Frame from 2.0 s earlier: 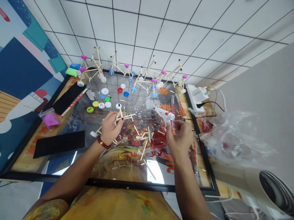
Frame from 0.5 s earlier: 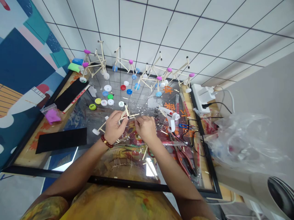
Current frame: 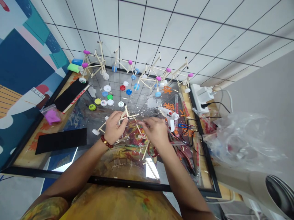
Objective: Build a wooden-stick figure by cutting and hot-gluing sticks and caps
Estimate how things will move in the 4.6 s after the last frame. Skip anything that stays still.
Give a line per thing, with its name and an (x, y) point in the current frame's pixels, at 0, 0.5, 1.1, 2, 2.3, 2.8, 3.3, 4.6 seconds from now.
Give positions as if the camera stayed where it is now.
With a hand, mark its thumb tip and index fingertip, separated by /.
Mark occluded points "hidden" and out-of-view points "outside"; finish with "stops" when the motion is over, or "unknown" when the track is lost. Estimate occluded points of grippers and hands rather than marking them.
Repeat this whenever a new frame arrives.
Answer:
white hot glue gun: (170, 116) (170, 115) (153, 120) (160, 119) (170, 109) (167, 110) stops
right hand: (143, 122)/(143, 124) (164, 119)/(169, 115) (151, 124)/(149, 121) (156, 123)/(155, 119) (165, 113)/(166, 109) (170, 118)/(175, 114) (142, 125)/(141, 126) (157, 126)/(151, 126)

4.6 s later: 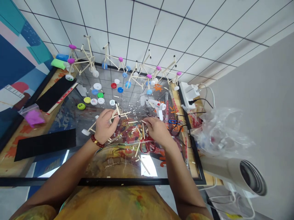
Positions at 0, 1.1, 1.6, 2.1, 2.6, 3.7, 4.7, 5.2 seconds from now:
short wooden stick piece: (144, 122) (140, 116) (133, 111) (132, 112) (131, 112) stops
right hand: (148, 124)/(143, 123) (146, 117)/(145, 116) (134, 112)/(132, 113) (130, 114)/(130, 114) (129, 114)/(129, 114) (129, 114)/(128, 114) (129, 114)/(127, 113) (129, 114)/(127, 108)

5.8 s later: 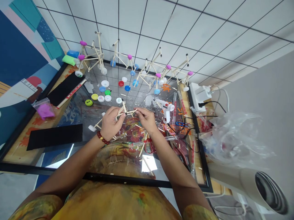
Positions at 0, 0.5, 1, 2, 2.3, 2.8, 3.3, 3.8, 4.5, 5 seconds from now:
left hand: (124, 114)/(125, 112) (124, 114)/(125, 112) (124, 114)/(125, 111) (124, 114)/(126, 112) (124, 114)/(125, 112) (127, 117)/(122, 103) (124, 114)/(126, 110) (125, 113)/(126, 111) stops

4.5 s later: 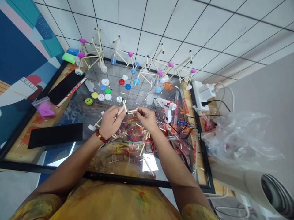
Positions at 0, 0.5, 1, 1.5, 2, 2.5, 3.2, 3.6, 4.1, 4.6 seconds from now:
right hand: (135, 112)/(133, 112) (135, 112)/(134, 112) (135, 112)/(134, 113) (135, 112)/(134, 113) (136, 112)/(134, 105) (136, 112)/(134, 105) (135, 112)/(133, 108) (136, 111)/(132, 111) (135, 112)/(133, 108) (136, 111)/(134, 110)

